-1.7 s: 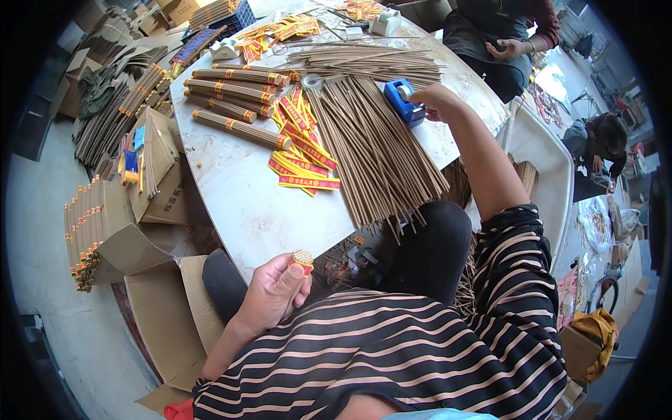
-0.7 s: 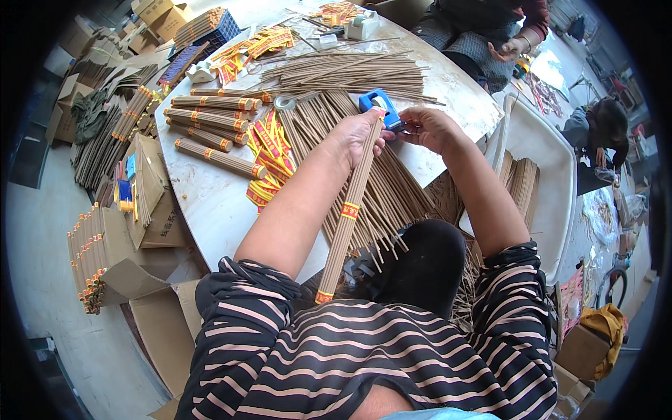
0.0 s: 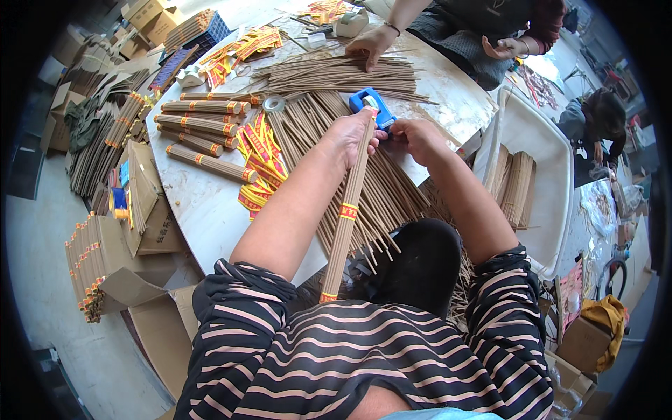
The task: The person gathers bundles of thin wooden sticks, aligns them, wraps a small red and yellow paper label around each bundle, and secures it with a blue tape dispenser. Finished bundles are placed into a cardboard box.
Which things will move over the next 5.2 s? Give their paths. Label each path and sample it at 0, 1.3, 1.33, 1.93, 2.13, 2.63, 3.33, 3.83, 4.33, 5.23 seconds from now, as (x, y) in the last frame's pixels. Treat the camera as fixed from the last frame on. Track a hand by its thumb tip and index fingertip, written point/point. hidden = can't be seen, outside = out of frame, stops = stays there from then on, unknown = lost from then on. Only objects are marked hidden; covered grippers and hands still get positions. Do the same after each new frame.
stick bundle with red and yellow labels: (350, 210) (239, 375) (241, 374) (249, 374) (251, 369) (253, 361) (256, 362) (252, 372) (254, 368) (243, 380)
left hand: (373, 107)/(378, 124) (268, 320)/(277, 326) (270, 326)/(279, 330) (281, 327)/(282, 317) (281, 319)/(280, 305) (278, 314)/(270, 300) (283, 325)/(271, 309) (270, 330)/(290, 321) (276, 332)/(253, 306) (235, 323)/(261, 325)
right hand: (391, 126)/(393, 130) (307, 353)/(310, 342) (301, 356)/(305, 345) (274, 337)/(287, 326) (272, 329)/(289, 323) (272, 316)/(295, 305) (280, 317)/(304, 304) (280, 331)/(295, 319) (293, 311)/(287, 309) (276, 327)/(279, 318)

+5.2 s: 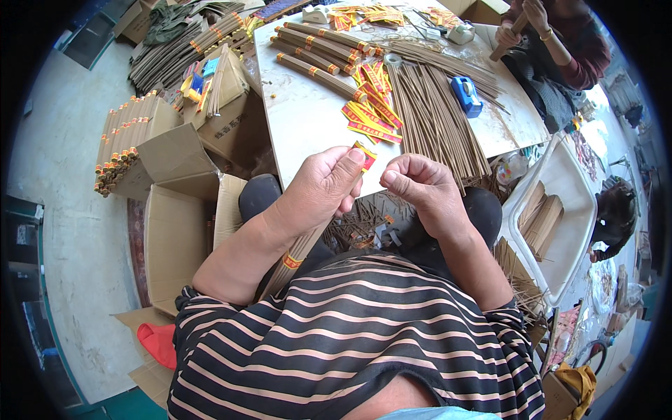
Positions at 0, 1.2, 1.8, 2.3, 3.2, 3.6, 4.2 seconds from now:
stick bundle with red and yellow labels: (311, 233) (324, 225) (327, 229) (325, 229) (324, 232) (316, 227) (320, 172)
left hand: (360, 150)/(366, 175) (346, 156)/(376, 150) (346, 165)/(386, 158) (340, 171)/(385, 191) (345, 156)/(373, 181) (326, 158)/(368, 184) (233, 80)/(286, 75)
right hand: (387, 176)/(384, 176) (370, 183)/(369, 184) (368, 192)/(372, 188) (358, 200)/(352, 190) (371, 184)/(361, 154) (356, 184)/(340, 162) (317, 205)/(316, 178)

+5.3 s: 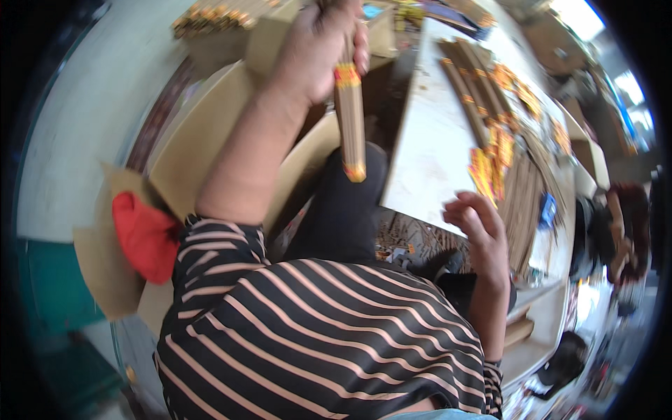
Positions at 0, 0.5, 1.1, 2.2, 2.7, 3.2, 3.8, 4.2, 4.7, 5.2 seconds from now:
stick bundle with red and yellow labels: (345, 71) (251, 144) (269, 175) (264, 185) (267, 179) (267, 179) (267, 179) (267, 179) hidden hidden
left hand: outside/(359, 19) (263, 129)/(260, 128) (273, 184)/(272, 182) (275, 220)/(253, 204) (274, 217)/(255, 203) (270, 218)/(258, 196) (274, 215)/(259, 196) (268, 209)/(260, 203) (243, 85)/(243, 82) (471, 230)/(470, 218)
right hand: (468, 210)/(459, 196) (429, 190)/(430, 190) (423, 185)/(427, 190) (415, 175)/(423, 186) (411, 172)/(419, 181) (410, 174)/(421, 184) (415, 175)/(422, 184) (445, 195)/(445, 197) (535, 239)/(535, 242) (518, 234)/(531, 240)

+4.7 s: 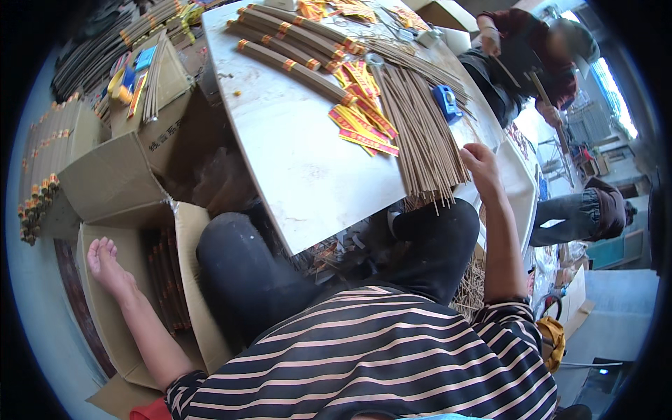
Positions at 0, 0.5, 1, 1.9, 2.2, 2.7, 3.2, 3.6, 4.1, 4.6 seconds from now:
bunch of unlabeled thin wooden sticks: hidden (432, 133) (435, 138) (461, 137) (480, 148) (426, 136) (330, 91) (329, 96) (325, 152) (296, 166)
left hand: (101, 243)/(99, 238) (393, 196)/(383, 180) (424, 178)/(414, 164) (415, 175)/(404, 154) (432, 173)/(413, 160) (456, 129)/(438, 122) (386, 95)/(364, 61) (385, 93)/(356, 61) (313, 53)/(308, 53) (282, 96)/(280, 110)
right hand: (461, 150)/(462, 150) (438, 148)/(453, 142) (436, 151)/(442, 148) (463, 155)/(463, 155) (483, 172)/(481, 171) (436, 203)/(443, 185) (319, 154)/(323, 137) (314, 160)/(322, 143) (353, 230)/(349, 219) (334, 216)/(348, 205)

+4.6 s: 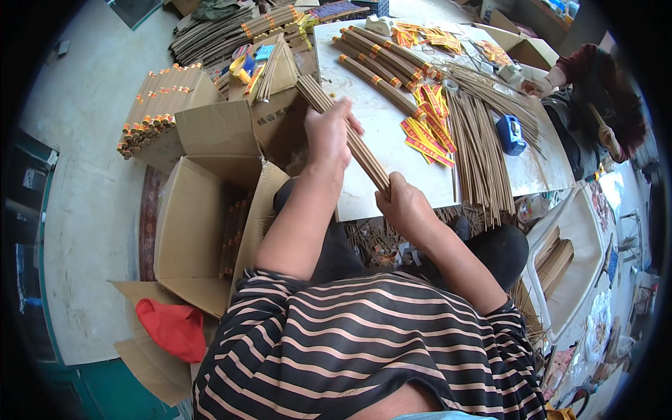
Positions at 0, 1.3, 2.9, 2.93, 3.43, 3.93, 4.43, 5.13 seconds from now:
bunch of unlabeled thin wooden sticks: (355, 147) (364, 167) (356, 161) (354, 161) (350, 161) (354, 164) (361, 164) (359, 162)
left hand: (348, 92)/(346, 102) (356, 110)/(356, 123) (343, 105)/(343, 110) (346, 108)/(346, 113) (348, 113)/(348, 125) (347, 114)/(347, 125) (360, 116)/(355, 120) (359, 117)/(355, 127)
right hand: (378, 195)/(392, 191) (370, 213)/(379, 209) (366, 220)/(371, 223) (366, 217)/(374, 219) (365, 213)/(380, 211) (365, 221)/(373, 219) (366, 222)/(372, 222) (371, 216)/(377, 215)

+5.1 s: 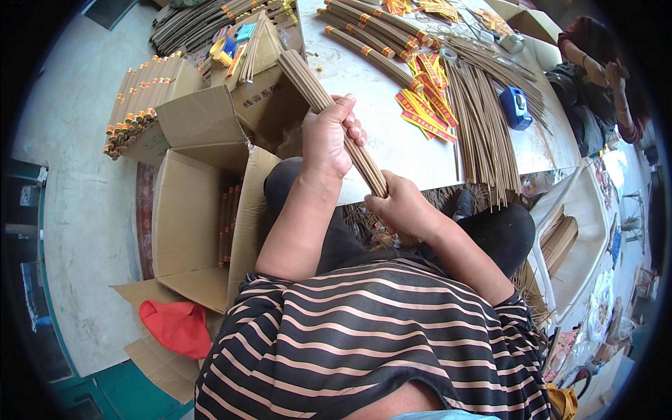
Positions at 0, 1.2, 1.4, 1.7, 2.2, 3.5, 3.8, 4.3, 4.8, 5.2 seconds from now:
bunch of unlabeled thin wooden sticks: (351, 145) (351, 143) (349, 139) (345, 140) (341, 136) (325, 126) (341, 132) (332, 139) (328, 138) (342, 143)
left hand: (347, 94)/(343, 105) (349, 94)/(346, 113) (346, 93)/(344, 112) (341, 99)/(340, 114) (347, 105)/(345, 123) (317, 90)/(315, 113) (341, 103)/(334, 123) (312, 95)/(312, 118) (316, 94)/(315, 114) (343, 103)/(340, 121)
right hand: (366, 203)/(374, 201) (359, 197)/(367, 199) (358, 192)/(367, 192) (355, 193)/(363, 194) (364, 180)/(378, 170) (492, 146)/(497, 151) (381, 158)/(385, 158) (350, 194)/(363, 196) (346, 193)/(360, 197) (353, 186)/(366, 190)

